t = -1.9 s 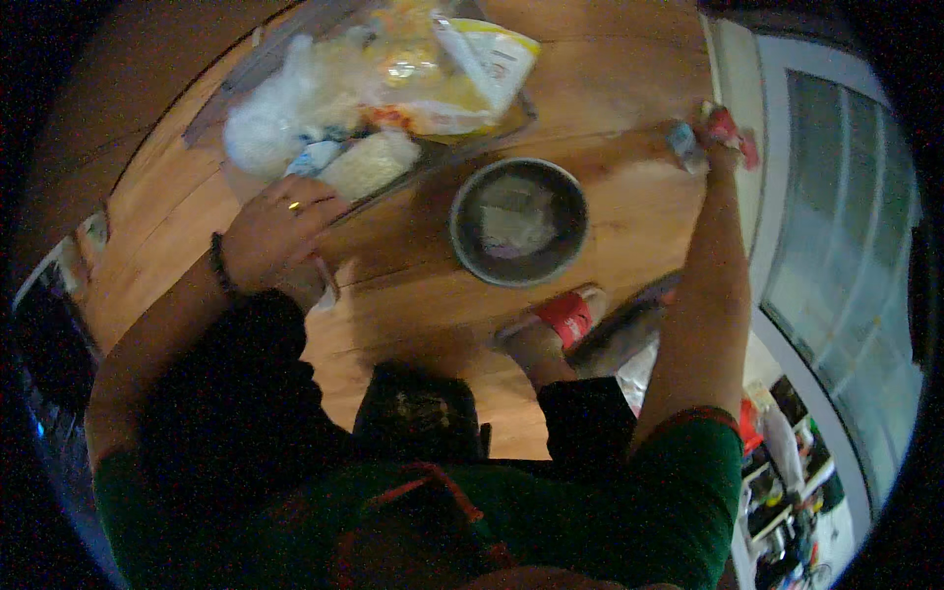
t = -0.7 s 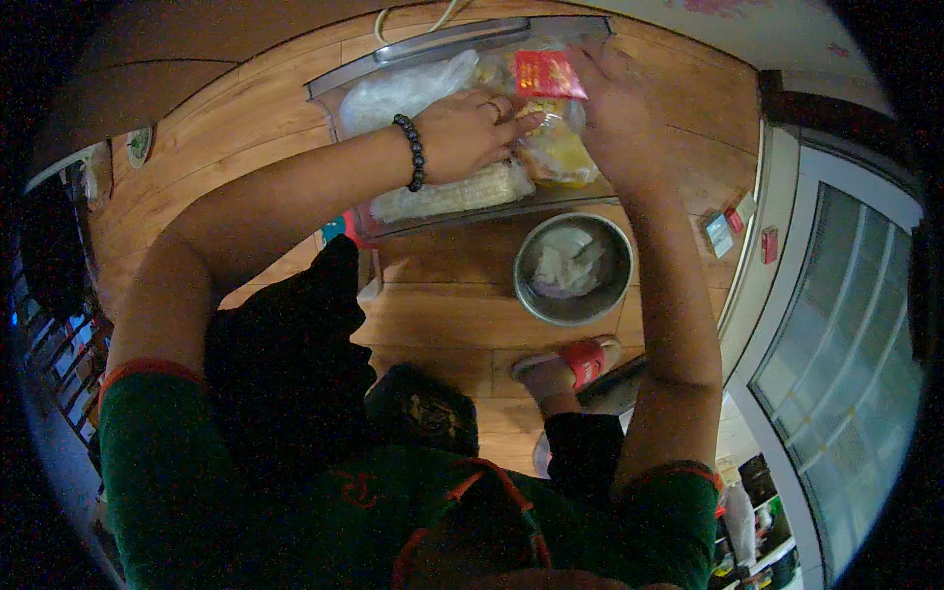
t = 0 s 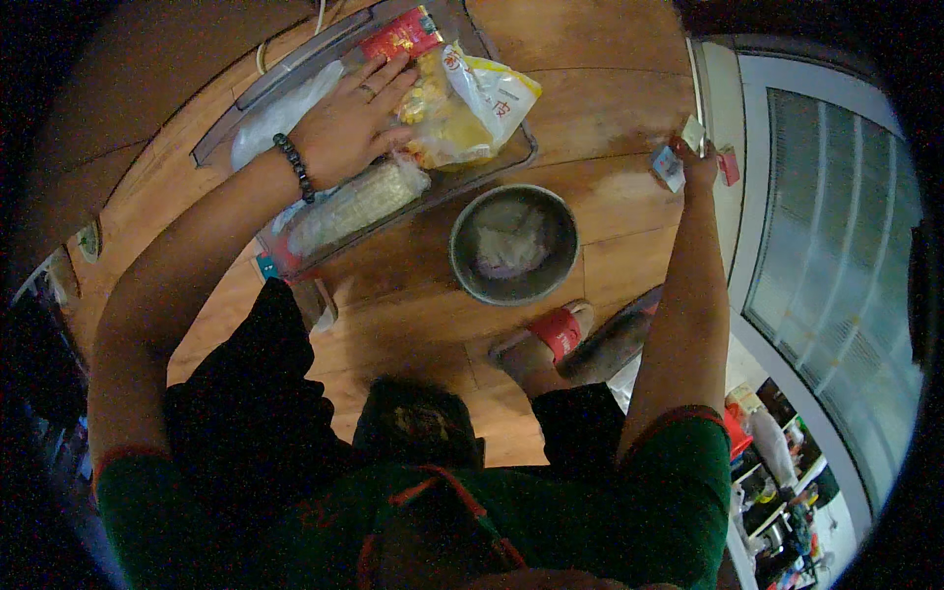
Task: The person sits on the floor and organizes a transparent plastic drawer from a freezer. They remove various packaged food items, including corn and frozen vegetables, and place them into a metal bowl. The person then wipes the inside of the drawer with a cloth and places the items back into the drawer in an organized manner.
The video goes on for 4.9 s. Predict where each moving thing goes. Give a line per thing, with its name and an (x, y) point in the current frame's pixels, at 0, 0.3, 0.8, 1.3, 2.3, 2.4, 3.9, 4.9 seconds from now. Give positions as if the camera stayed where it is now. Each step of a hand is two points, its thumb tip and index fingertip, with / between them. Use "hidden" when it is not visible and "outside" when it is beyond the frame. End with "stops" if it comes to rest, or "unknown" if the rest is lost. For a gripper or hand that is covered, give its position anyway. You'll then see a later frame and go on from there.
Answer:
light blue small box: (668, 168) (668, 168) (680, 152) (696, 130) (389, 64) (391, 65) (382, 63) (386, 55)
gold and red box: (692, 137) (689, 132) (675, 170) (714, 142) (449, 47) (450, 46) (444, 27) (437, 41)
left hand: (400, 128)/(415, 70) (382, 148)/(409, 88) (344, 164)/(369, 113) (334, 181)/(351, 131) (381, 108)/(413, 64) (382, 106)/(413, 62) (374, 137)/(388, 92) (385, 95)/(368, 64)
right hand: (677, 135)/(697, 136) (667, 134)/(679, 149) (677, 184)/(687, 170) (674, 139)/(688, 129) (446, 67)/(489, 41) (447, 62)/(489, 35) (453, 65)/(465, 34) (712, 185)/(722, 188)

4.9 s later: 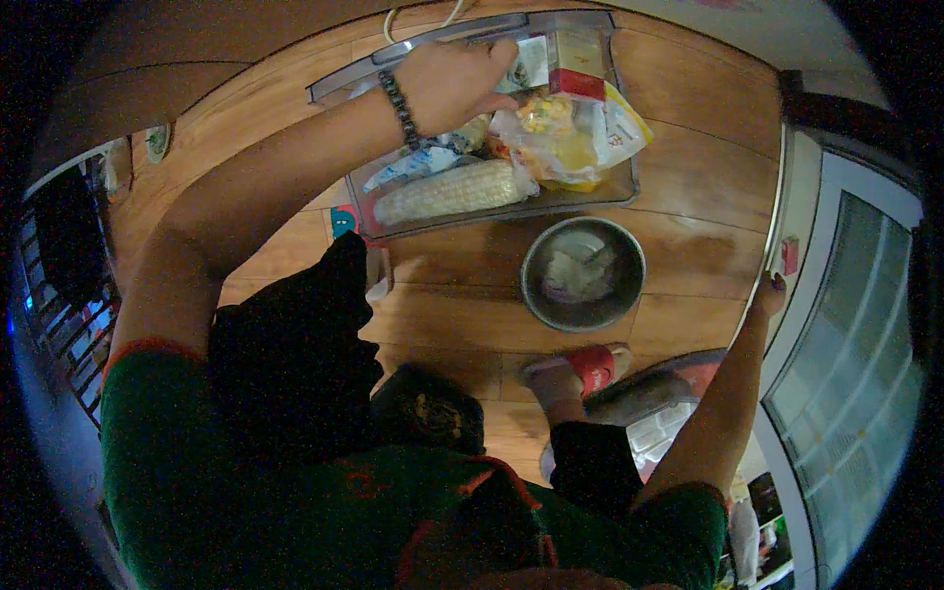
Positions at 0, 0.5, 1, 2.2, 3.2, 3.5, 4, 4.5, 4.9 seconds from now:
white and purple cloth: (580, 271) (580, 271) (580, 271) (574, 272) (584, 276) (591, 278) (592, 271) (595, 280) (605, 286)
light blue small box: (527, 62) (505, 68) stops
red cigarette-style pack: (789, 257) (789, 257) (789, 257) (782, 238) (784, 245) (782, 248) (784, 212) (784, 211) (769, 225)
left hand: (512, 98)/(504, 64) (506, 119)/(502, 107) (438, 232)/(426, 219) (553, 259)/(558, 249) (555, 279)/(558, 274) (567, 282)/(569, 278) (564, 288)/(568, 282) (573, 290)/(581, 286) (584, 288)/(587, 279)
right hand: (767, 267)/(775, 272) (759, 252)/(762, 246) (718, 220)/(721, 207) (772, 237)/(777, 236) (760, 239)/(777, 228) (769, 248)/(784, 244) (779, 239)/(786, 243) (763, 208)/(773, 201) (777, 249)/(787, 239)

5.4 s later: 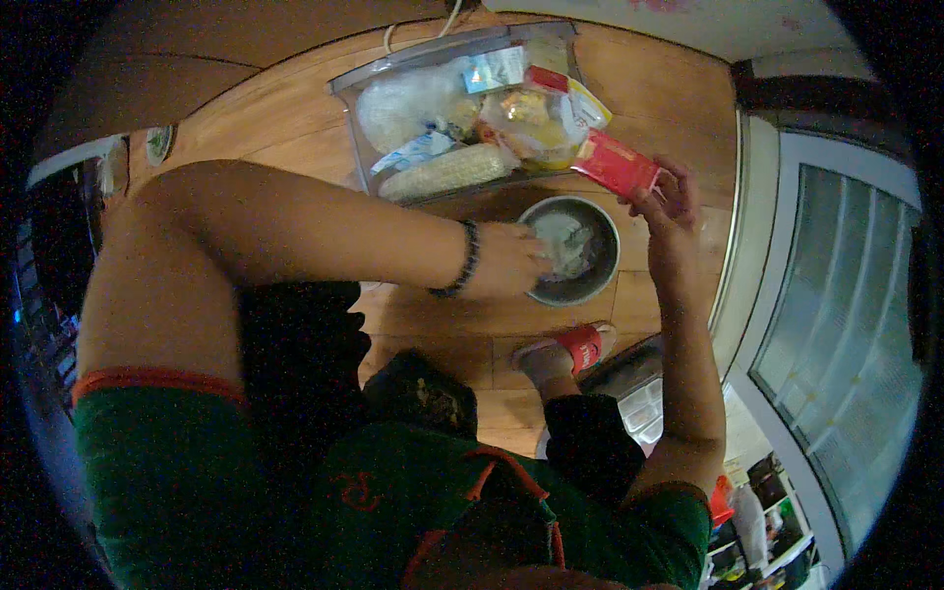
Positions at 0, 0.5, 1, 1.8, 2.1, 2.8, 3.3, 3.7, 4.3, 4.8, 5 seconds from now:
white and purple cloth: (566, 248) (566, 248) (566, 248) (566, 248) (566, 248) (566, 248) (566, 248) (566, 248) (556, 236) (563, 238) (557, 270)
red cigarette-style pack: (617, 165) (438, 136) (383, 169) (383, 152) (382, 158) (386, 146) (376, 149) (383, 152) stops
left hand: (502, 283)/(524, 274) (410, 293)/(437, 274) (416, 283)/(433, 275) (420, 283)/(433, 268) (420, 283)/(421, 270) (412, 278)/(417, 266) (414, 283)/(422, 270) (447, 258)/(439, 253) (441, 288)/(451, 280) (558, 214)/(551, 221) (559, 227)/(565, 238)
right hand: (641, 188)/(656, 161) (469, 141)/(470, 108) (397, 144)/(383, 129) (404, 177)/(382, 134) (409, 184)/(380, 137) (411, 171)/(377, 132) (407, 184)/(387, 157) (557, 224)/(558, 210) (553, 258)/(567, 233) (554, 267)/(561, 254) (554, 291)/(567, 270)

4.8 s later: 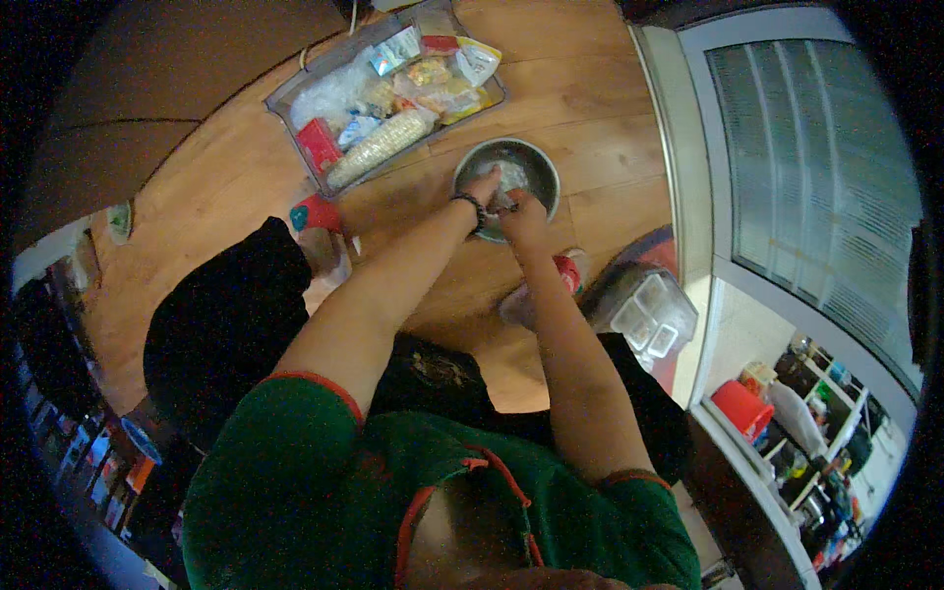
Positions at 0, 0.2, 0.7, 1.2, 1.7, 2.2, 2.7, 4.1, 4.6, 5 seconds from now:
white and purple cloth: (506, 184) (502, 216) (523, 246) (542, 211) (572, 235) (585, 235) (598, 235) (668, 309) (596, 395) (555, 473)
left hand: (495, 166)/(492, 177) (498, 173)/(508, 184) (554, 181)/(554, 184) (546, 166)/(544, 168) (577, 155)/(573, 151) (563, 166)/(559, 160) (578, 177)/(560, 192) (604, 224)/(622, 205) (504, 189)/(507, 201) (526, 282)/(527, 257)
right hand: (504, 208)/(506, 195) (505, 219)/(513, 200) (535, 230)/(549, 195) (620, 242)/(633, 211) (695, 263)/(689, 239) (646, 254)/(647, 228) (599, 277)/(597, 247) (616, 224)/(617, 201) (629, 208)/(621, 203) (610, 203)/(601, 179)

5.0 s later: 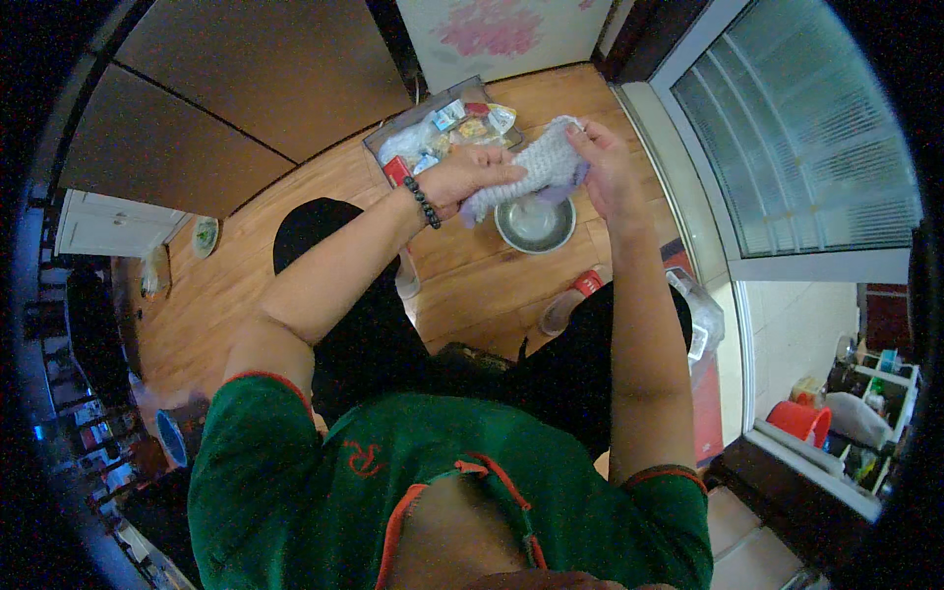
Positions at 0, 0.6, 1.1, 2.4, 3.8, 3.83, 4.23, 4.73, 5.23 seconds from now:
metal bowl: (534, 217) (534, 217) (534, 217) (534, 217) (534, 230) (531, 232) (515, 266) (514, 291) (528, 264)
white and purple cloth: (534, 170) (577, 149) (663, 239) (580, 267) (473, 232) (472, 234) (473, 240) (486, 228) hidden
left hand: (523, 162)/(527, 165) (518, 186)/(542, 159) (486, 194)/(497, 181) (495, 207)/(498, 197) (463, 230)/(471, 224) (462, 232)/(470, 226) (464, 239)/(468, 233) (472, 224)/(482, 220) (384, 137)/(366, 129)
right hand: (566, 133)/(562, 128) (615, 136)/(594, 130) (659, 247)/(663, 245) (565, 281)/(560, 270) (560, 250)/(561, 242) (559, 252)/(560, 245) (546, 276)/(542, 267) (546, 295)/(539, 281) (530, 167)/(534, 168)

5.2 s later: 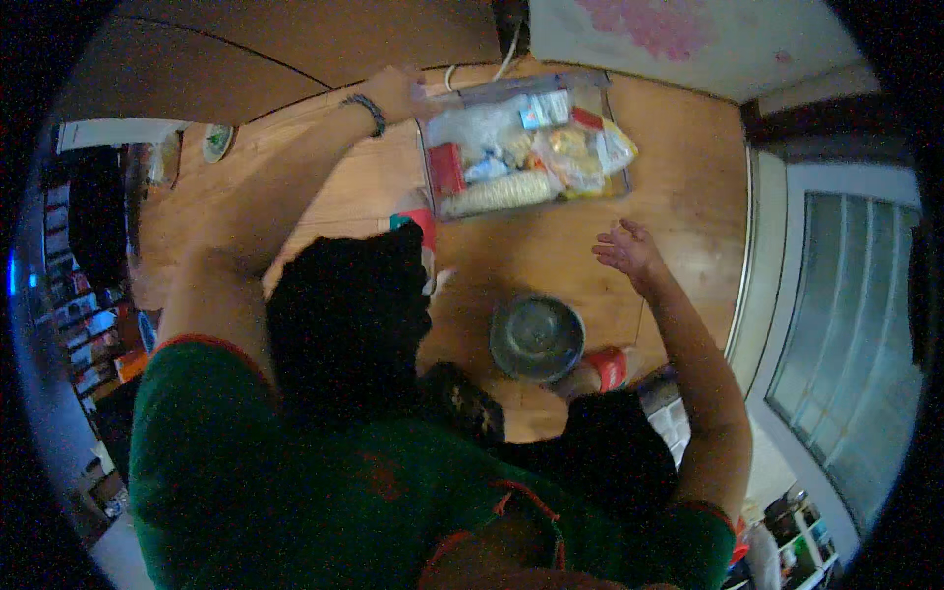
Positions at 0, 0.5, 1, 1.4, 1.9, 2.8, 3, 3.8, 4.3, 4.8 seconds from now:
clear plastic freezer drawer: (519, 147) (525, 158) (398, 132) (387, 145) (392, 130) (392, 130) (392, 130) (424, 124) (438, 118) (480, 121)
white and purple cloth: hidden hidden hidden hidden (350, 131) (449, 133) (450, 149) (435, 192) (414, 212) (390, 191)
white freezer door with pink flowers: (693, 41) (693, 41) (693, 41) (693, 41) (726, 25) (842, 232) (845, 235) (796, 184) stops
left hand: (440, 113)/(420, 90) (440, 115)/(447, 102) (306, 126)/(301, 119) (303, 151)/(299, 145) (340, 135)/(339, 119) (454, 131)/(453, 117) (452, 141)/(450, 135) (408, 169)/(425, 167) (400, 185)/(418, 188) (400, 159)/(416, 170)
right hand: (617, 227)/(620, 218) (629, 204)/(626, 198) (471, 138)/(471, 143) (455, 139)/(456, 147) (611, 6)/outside (775, 337)/(777, 334) (791, 341)/(785, 336) (493, 116)/(499, 101) (506, 138)/(516, 124) (542, 179)/(566, 168)

